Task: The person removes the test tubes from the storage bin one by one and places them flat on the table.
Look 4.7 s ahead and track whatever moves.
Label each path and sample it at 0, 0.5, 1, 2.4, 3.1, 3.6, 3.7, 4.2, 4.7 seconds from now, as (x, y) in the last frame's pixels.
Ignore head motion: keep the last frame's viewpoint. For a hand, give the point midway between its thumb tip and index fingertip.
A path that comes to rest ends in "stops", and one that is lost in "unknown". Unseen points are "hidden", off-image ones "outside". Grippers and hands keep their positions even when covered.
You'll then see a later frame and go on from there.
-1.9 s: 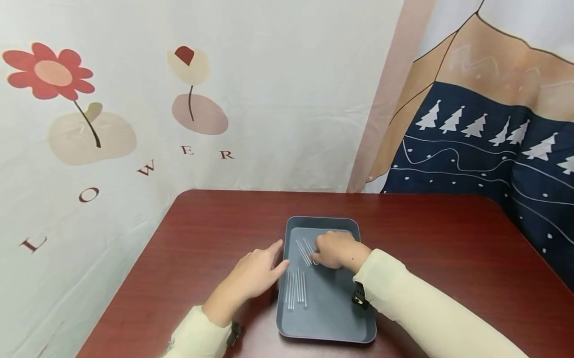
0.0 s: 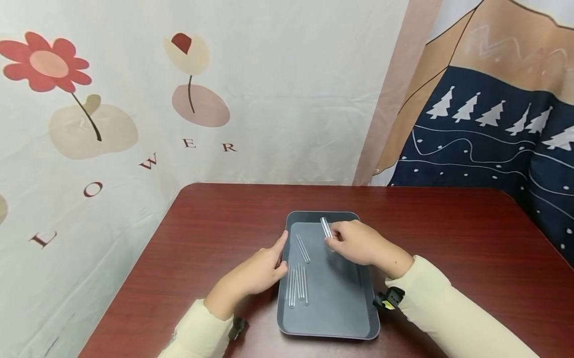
clear glass test tube: (328, 234) (344, 235) (361, 237) (375, 253) (376, 256) stops
right hand: (325, 244) (340, 248) (356, 249) (371, 262) stops

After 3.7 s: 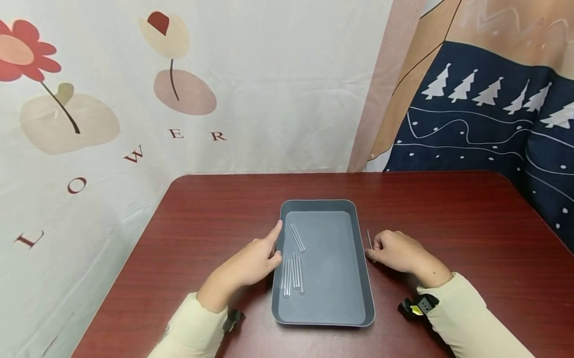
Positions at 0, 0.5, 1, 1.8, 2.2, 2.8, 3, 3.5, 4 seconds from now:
right hand: (366, 255) (366, 255) (366, 251) (371, 240) (370, 238) (369, 233) (366, 233) (357, 238) (348, 242)

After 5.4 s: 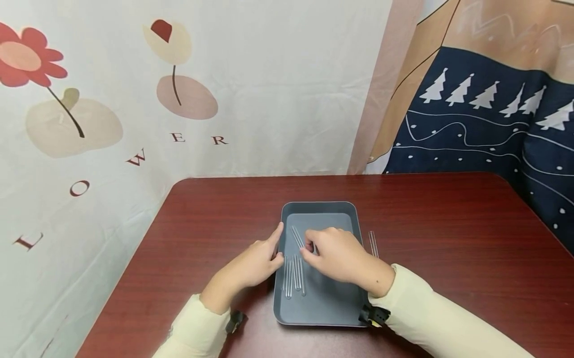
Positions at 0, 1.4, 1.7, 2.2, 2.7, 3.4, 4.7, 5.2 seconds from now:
right hand: (300, 253) (294, 243) (293, 245) (294, 248) (293, 249) (294, 249) (295, 248) (297, 243)

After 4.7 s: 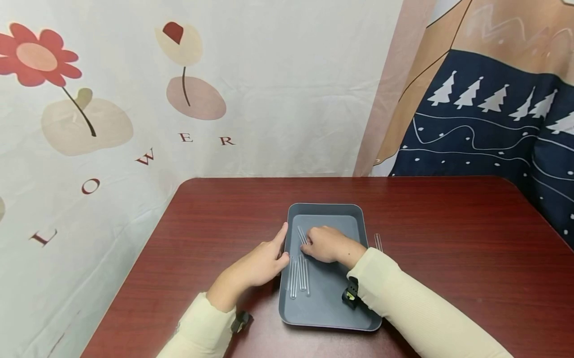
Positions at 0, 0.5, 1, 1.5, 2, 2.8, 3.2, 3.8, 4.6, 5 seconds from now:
clear glass test tube: (304, 240) (307, 236) (309, 231) (317, 227) (328, 229) (367, 232) (379, 231) (389, 226) (389, 234) (388, 239)
right hand: (300, 249) (303, 244) (305, 241) (313, 239) (325, 244) (361, 247) (373, 246) (381, 238) (383, 246) (383, 251)

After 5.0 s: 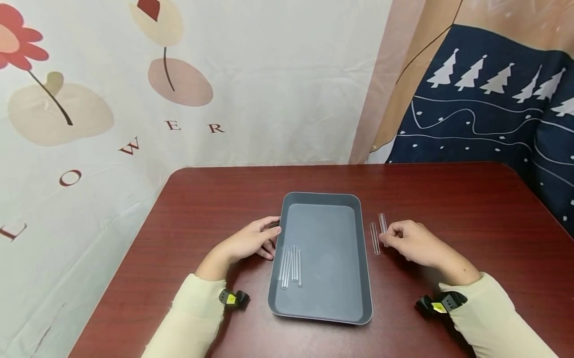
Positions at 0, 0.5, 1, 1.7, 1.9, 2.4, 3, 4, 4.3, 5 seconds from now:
right hand: (378, 243) (380, 247) (381, 249) (381, 248) (381, 248) (381, 248) (380, 246) (381, 233) (375, 235) (342, 235)

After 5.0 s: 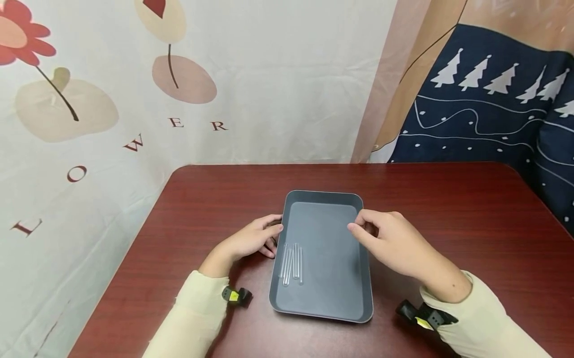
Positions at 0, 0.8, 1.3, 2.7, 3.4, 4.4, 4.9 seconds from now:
right hand: (345, 233) (307, 245) (298, 248) (293, 259) (295, 260) stops

